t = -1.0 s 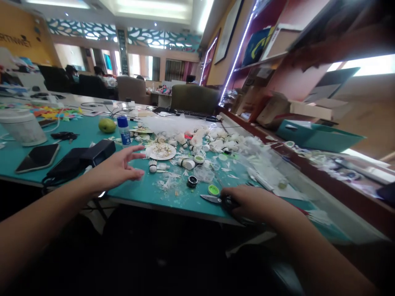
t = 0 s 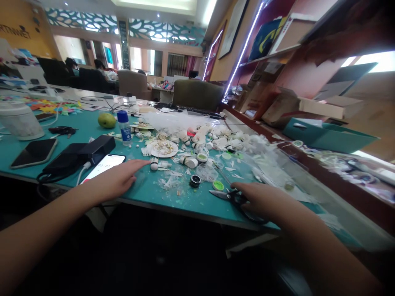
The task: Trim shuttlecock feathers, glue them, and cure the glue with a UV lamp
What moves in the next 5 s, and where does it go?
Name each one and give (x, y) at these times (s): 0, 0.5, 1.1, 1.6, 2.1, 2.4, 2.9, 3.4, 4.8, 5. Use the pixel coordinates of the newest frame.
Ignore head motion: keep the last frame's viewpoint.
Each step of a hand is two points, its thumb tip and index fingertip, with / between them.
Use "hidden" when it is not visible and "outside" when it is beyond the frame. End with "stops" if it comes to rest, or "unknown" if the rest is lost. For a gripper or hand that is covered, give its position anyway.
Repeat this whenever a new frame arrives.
red-handled pliers: (267, 196) (267, 196) (267, 196) (267, 196) (267, 196) (277, 204) (275, 199) (284, 154) (268, 189) (268, 189)
left hand: (137, 178)/(152, 162) (133, 176)/(146, 164) (136, 169)/(145, 159) (136, 169)/(146, 158) (138, 171)/(148, 162) (137, 171)/(148, 161) (138, 170)/(149, 161) (139, 170)/(150, 161) (142, 175)/(152, 165) (142, 175)/(153, 165)
right hand: (248, 205)/(232, 190) (246, 206)/(231, 193) (248, 210)/(234, 198) (262, 190)/(257, 185) (272, 198)/(264, 186) (271, 194)/(273, 193) (274, 183)/(276, 184) (291, 152)/(292, 154) (249, 204)/(241, 194) (253, 211)/(238, 195)

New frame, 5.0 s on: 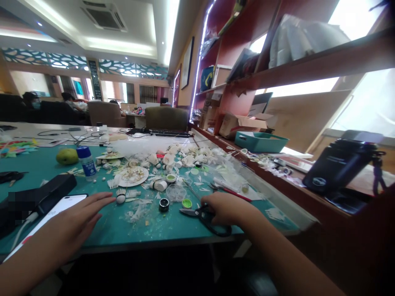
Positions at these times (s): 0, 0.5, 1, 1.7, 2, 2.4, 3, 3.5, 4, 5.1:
black scissors: (206, 215) (218, 177) (210, 154) (205, 142) (195, 174) (188, 269) (186, 252) (175, 233) (177, 225) (167, 246)
white shuttlecock feather skirt: hidden hidden hidden hidden (156, 176) (119, 270) (131, 243) (143, 264) (148, 260) (135, 272)
left hand: (101, 213)/(115, 198) (119, 243)/(138, 230) (123, 238)/(139, 231) (119, 235)/(138, 230) (125, 229)/(132, 207) (108, 246)/(119, 228) (128, 250)/(131, 225) (129, 280)/(140, 273) (133, 274)/(144, 281) (136, 245)/(134, 261)
right hand: (215, 221)/(202, 209) (221, 184)/(215, 175) (202, 156)/(204, 153) (198, 138)/(200, 137) (162, 180)/(176, 168) (150, 256)/(140, 271) (155, 245)/(157, 235) (154, 242)/(162, 223) (149, 240)/(166, 215) (138, 264)/(153, 233)

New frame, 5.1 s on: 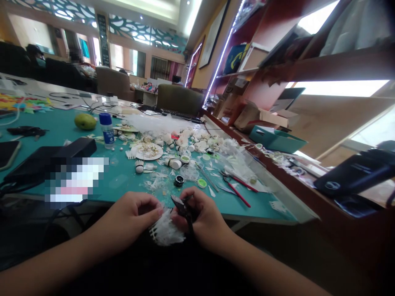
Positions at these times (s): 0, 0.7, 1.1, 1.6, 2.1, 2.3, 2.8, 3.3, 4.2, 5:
black scissors: (186, 214) (175, 219) (266, 187) (277, 206) (303, 212) (305, 231) (222, 247) (160, 261) (161, 258) (159, 262)
white shuttlecock feather skirt: (167, 228) (169, 245) (165, 222) (171, 195) hidden hidden hidden hidden hidden hidden
small fan of white shuttlecock feathers: (278, 207) (278, 207) (275, 202) (271, 195) (268, 188) (263, 202) (172, 203) (145, 225) (144, 225) (145, 231)
left hand: (168, 208)/(164, 220) (165, 221)/(164, 226) (160, 208)/(157, 201) (172, 193)/(168, 190) (244, 152)/(237, 148) (246, 164)/(242, 169) (185, 203)/(178, 219) (134, 215)/(128, 242) (136, 221)/(132, 235) (138, 226)/(133, 240)
right hand: (169, 222)/(180, 202) (173, 226)/(173, 210) (269, 195)/(264, 187) (287, 213)/(279, 206) (289, 206)/(283, 196) (289, 217)/(281, 208) (214, 221)/(206, 216) outside/(147, 288) (156, 250)/outside (147, 276)/(163, 295)

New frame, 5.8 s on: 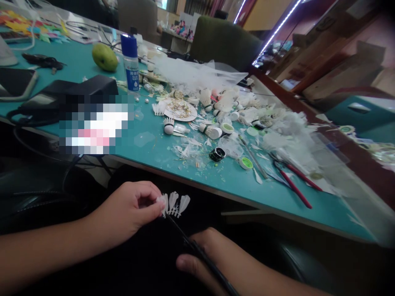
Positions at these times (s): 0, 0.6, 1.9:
black scissors: (194, 248) (200, 228) (204, 249)
left hand: (167, 202)/(160, 216) (162, 192)/(156, 205) (154, 197)/(158, 195)
right hand: (177, 263)/(194, 274) (184, 233)/(202, 251) (197, 258)/(203, 250)

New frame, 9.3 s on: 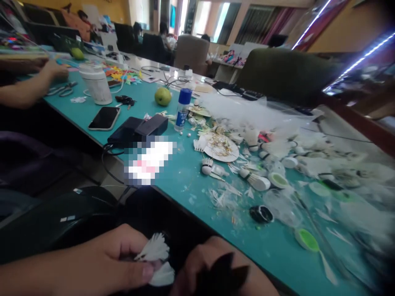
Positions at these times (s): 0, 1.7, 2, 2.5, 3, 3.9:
black scissors: (222, 275) hidden outside outside outside (232, 294)
small fan of white shuttlecock feathers: (154, 251) (183, 187) (187, 204) (187, 221) (188, 229) (186, 226)
left hand: (153, 266)/(147, 276) (205, 199)/(194, 205) (208, 212)/(191, 217) (202, 219)/(190, 227) (202, 231)/(190, 241) (202, 214)/(190, 218)

